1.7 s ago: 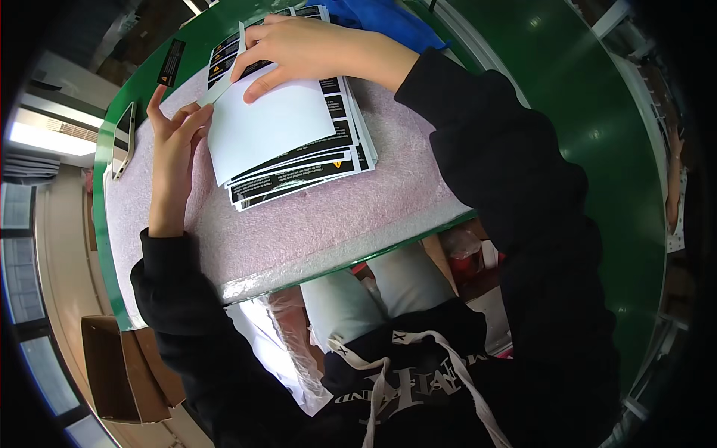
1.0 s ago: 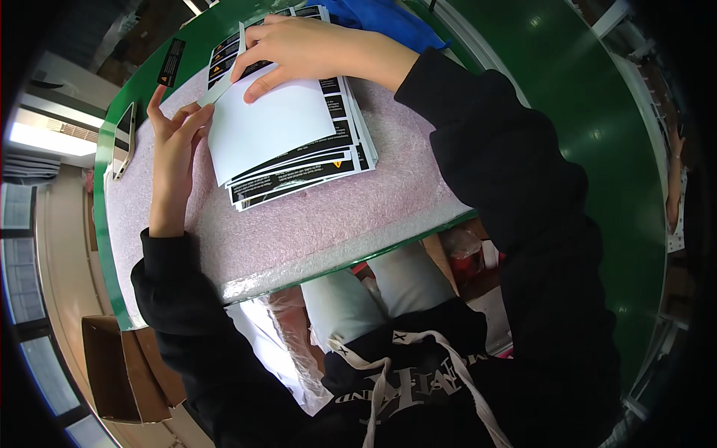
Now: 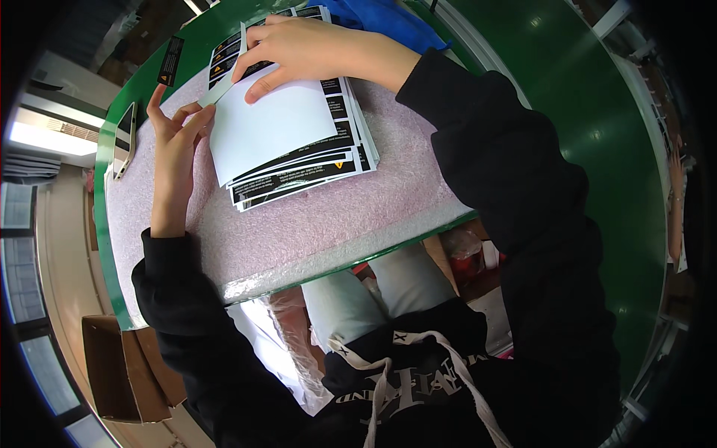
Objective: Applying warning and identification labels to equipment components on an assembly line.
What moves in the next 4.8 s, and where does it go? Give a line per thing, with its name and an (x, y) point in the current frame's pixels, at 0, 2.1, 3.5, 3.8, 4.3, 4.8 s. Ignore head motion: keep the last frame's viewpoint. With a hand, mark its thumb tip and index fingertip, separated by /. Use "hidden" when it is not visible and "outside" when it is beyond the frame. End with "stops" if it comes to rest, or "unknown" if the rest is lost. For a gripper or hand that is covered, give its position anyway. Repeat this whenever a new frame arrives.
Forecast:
black warning label with white back: (170, 62) (171, 62) (160, 56) (158, 67) stops
black warning label with white back: (216, 91) (217, 91) (190, 78) (183, 82) (180, 75) (183, 73)
left hand: (208, 110)/(170, 87) (209, 111)/(171, 86) (201, 102)/(162, 82) (194, 103)/(163, 85) (185, 101)/(161, 84) (183, 106)/(161, 82)
right hand: (253, 103)/(241, 78) (252, 105)/(241, 79) (245, 103)/(194, 87) (243, 104)/(192, 93) (239, 97)/(185, 98) (248, 81)/(186, 97)

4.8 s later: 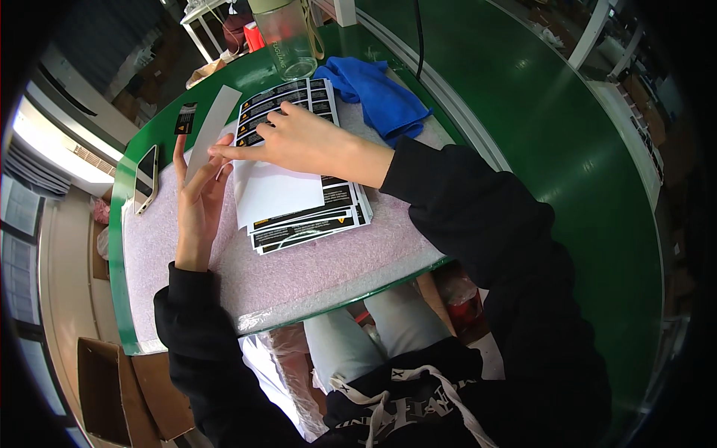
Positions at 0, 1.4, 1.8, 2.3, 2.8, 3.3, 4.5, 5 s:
black warning label with white back: (211, 131) (203, 131) (204, 131) (200, 138) stops
left hand: (211, 160)/(189, 134) (204, 161)/(189, 135) (200, 164)/(191, 136) (196, 164)/(213, 152) (195, 167)/(210, 160) stops
right hand: (264, 144)/(213, 152) (258, 147)/(214, 160) (258, 146)/(213, 158) (262, 161)/(214, 156) (264, 166)/(214, 158) stops

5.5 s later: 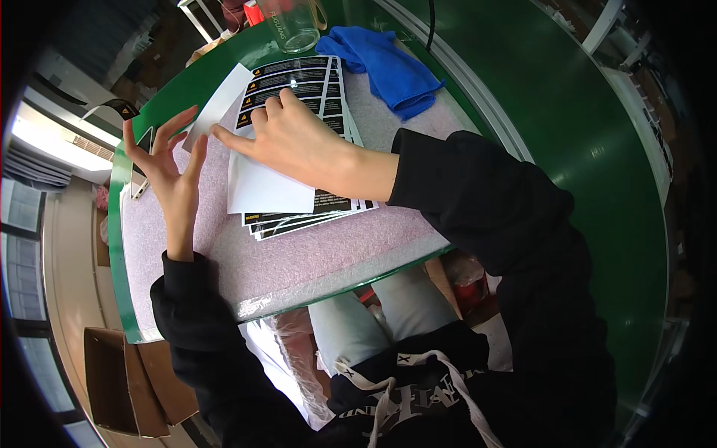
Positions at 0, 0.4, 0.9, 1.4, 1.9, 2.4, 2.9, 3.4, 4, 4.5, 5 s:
black warning label with white back: (112, 106) (128, 71) (145, 60) (169, 55) (131, 71) (153, 59) (150, 65) (168, 62) (201, 38) (219, 44) (233, 48)
black warning label with white back: (217, 105) (226, 112) (228, 119) (225, 120) (229, 117) (230, 119) (231, 116) (235, 122) (237, 112) stops
left hand: (199, 136)/(138, 111) (216, 143)/(152, 103) (218, 146)/(165, 102) (218, 148)/(176, 107) (211, 141)/(156, 108) (222, 148)/(168, 103) (215, 153)/(165, 107) (227, 158)/(175, 108) (233, 153)/(197, 102) (237, 149)/(209, 103) (237, 151)/(213, 105)
right hand: (270, 142)/(223, 128) (267, 143)/(243, 132) (268, 146)/(255, 139) (269, 146)/(247, 140) (269, 144)/(250, 136) (269, 145)/(255, 137) (270, 145)/(251, 135) (273, 149)/(252, 135) (274, 150)/(251, 136) (274, 149)/(254, 138) (273, 149)/(258, 141)

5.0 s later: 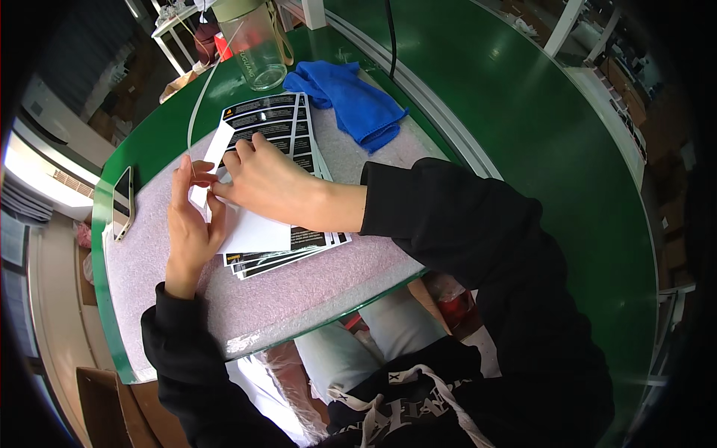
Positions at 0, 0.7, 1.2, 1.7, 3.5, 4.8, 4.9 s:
black warning label with white back: (202, 95) (209, 89) (210, 88) (213, 91) hidden (230, 98) (229, 99)
right hand: (244, 189)/(230, 181) (245, 189)/(236, 181) (245, 188)/(238, 181) (247, 187)/(238, 179) (248, 187)/(238, 177) (247, 187)/(243, 176) (248, 188)/(244, 177)

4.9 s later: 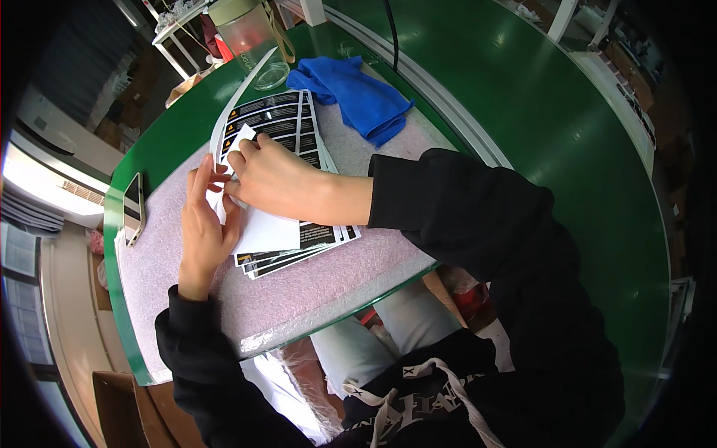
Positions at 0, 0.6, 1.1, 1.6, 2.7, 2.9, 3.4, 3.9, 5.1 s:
black warning label with white back: (233, 101) (234, 102) (219, 98) (219, 102) (221, 105) (218, 105) (221, 105) (225, 108) (236, 110)
black warning label with white back: (230, 159) (231, 159) (229, 155) (229, 155) outside outside outside outside (364, 23)
left hand: (229, 196)/(208, 154) (229, 196)/(208, 155) (226, 196)/(197, 162) (231, 196)/(195, 164) (229, 195)/(193, 171) (230, 195)/(194, 170) (231, 195)/(197, 164) (231, 196)/(199, 164) (232, 195)/(203, 164)
right hand: (257, 188)/(253, 178) (257, 185)/(246, 176) (254, 183)/(239, 174) (252, 179)/(236, 171) outside outside outside outside (385, 19)/(374, 27)

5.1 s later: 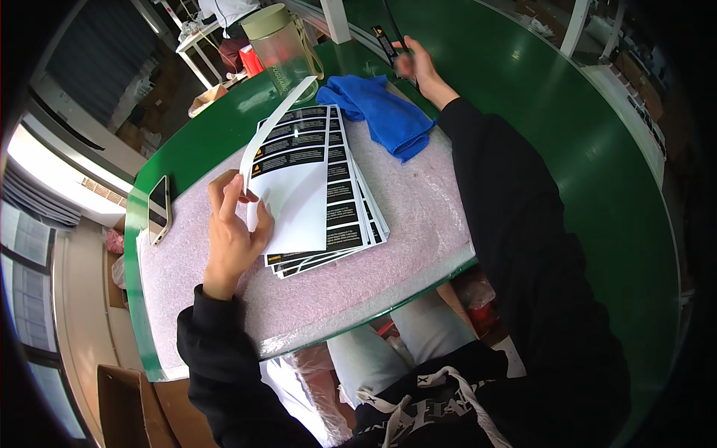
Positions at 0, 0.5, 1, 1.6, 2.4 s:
right hand: (405, 39)/(394, 46) (414, 36)/(406, 36) (414, 40)/(401, 40) (412, 43)/(399, 44) (409, 44)/(396, 48)

